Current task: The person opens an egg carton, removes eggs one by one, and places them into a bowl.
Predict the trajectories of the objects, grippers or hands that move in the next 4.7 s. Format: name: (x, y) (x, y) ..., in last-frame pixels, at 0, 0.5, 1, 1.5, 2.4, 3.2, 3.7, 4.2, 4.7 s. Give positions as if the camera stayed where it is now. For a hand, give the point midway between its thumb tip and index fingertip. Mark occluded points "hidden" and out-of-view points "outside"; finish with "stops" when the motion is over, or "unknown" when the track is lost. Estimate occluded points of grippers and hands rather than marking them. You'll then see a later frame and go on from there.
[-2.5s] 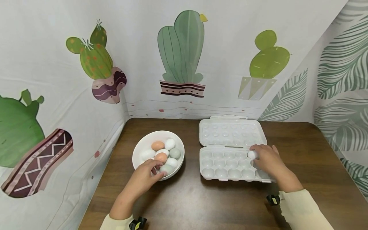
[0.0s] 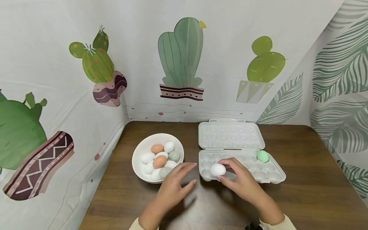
white egg: (218, 169) (211, 177) (209, 179) (208, 179) (191, 165) (172, 155) (161, 152) (153, 151) (148, 152)
left hand: (192, 172) (202, 179) (205, 178) (204, 178) (188, 165) (169, 156) (159, 152) (151, 152) (145, 152)
right hand: (213, 170) (208, 177) (205, 179) (204, 179) (222, 165) (239, 156) (247, 150) (252, 147) (252, 149)

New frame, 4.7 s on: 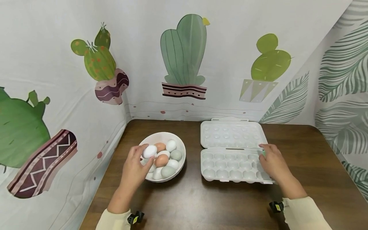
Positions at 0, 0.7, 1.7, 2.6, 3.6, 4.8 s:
bright mint-green egg: (264, 154) (264, 154) (265, 154) (265, 153) (264, 151) (244, 156)
left hand: (147, 151) (146, 153) (150, 154) (152, 153) (147, 150) (169, 157)
right hand: (255, 149) (256, 152) (258, 153) (258, 151) (256, 149) (237, 155)

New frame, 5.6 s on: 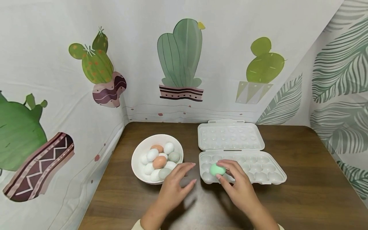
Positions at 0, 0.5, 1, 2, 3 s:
bright mint-green egg: (217, 169) (209, 177) (206, 179) (189, 165) (173, 156)
left hand: (191, 172) (199, 178) (202, 179) (187, 165) (171, 156)
right hand: (212, 169) (205, 176) (202, 178) (209, 172) (211, 170)

